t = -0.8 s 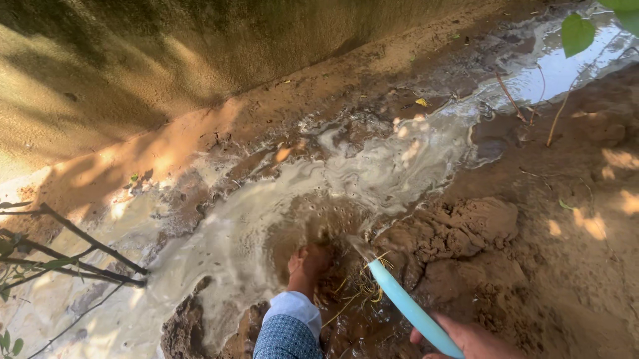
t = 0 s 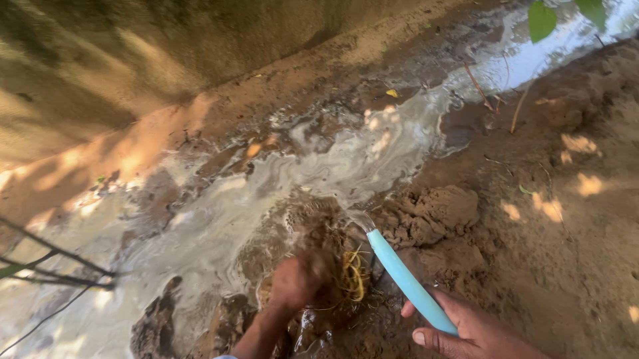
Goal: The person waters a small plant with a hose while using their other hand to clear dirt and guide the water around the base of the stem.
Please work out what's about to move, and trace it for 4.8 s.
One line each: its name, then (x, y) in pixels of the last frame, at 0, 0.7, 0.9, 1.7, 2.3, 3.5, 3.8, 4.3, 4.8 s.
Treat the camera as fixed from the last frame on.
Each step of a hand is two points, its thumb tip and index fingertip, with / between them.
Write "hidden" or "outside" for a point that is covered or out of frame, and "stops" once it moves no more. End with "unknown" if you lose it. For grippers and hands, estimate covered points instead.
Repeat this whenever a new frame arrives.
light blue hose: (407, 281) (414, 282) (415, 289) (382, 346) (404, 330) (432, 305) (432, 302) (415, 292) (415, 291)
left hand: (323, 259)/(319, 253) (371, 234)/(375, 235) (397, 275)/(391, 278) (309, 244)/(317, 246) (335, 230)/(330, 219) (354, 226)/(360, 216) (335, 220)/(345, 209) (344, 235)/(336, 218) (310, 236)/(309, 236)
right hand: (416, 326)/(406, 310) (414, 324)/(410, 306) (414, 333)/(410, 311) outside outside/(390, 342) (424, 348)/(416, 317) (423, 342)/(415, 312) (424, 341)/(416, 320) (418, 338)/(410, 319)

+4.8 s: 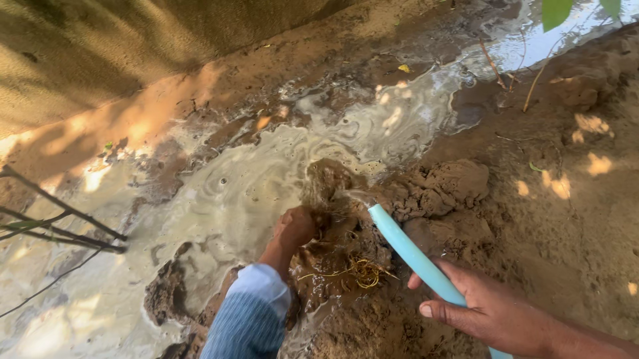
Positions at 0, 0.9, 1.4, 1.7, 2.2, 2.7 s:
light blue hose: (419, 262) (438, 248) (425, 248) (412, 260) (410, 265) (414, 258)
left hand: (314, 215)/(313, 214) (391, 234)/(392, 233) (355, 205)/(347, 199) (339, 212)/(342, 212) (348, 192)/(354, 189) (359, 187)/(362, 183)
right hand: (423, 305)/(414, 289) (436, 287)/(431, 270) (432, 293)/(425, 279) (421, 299)/(412, 288) (414, 309)/(408, 294) (418, 300)/(410, 285)

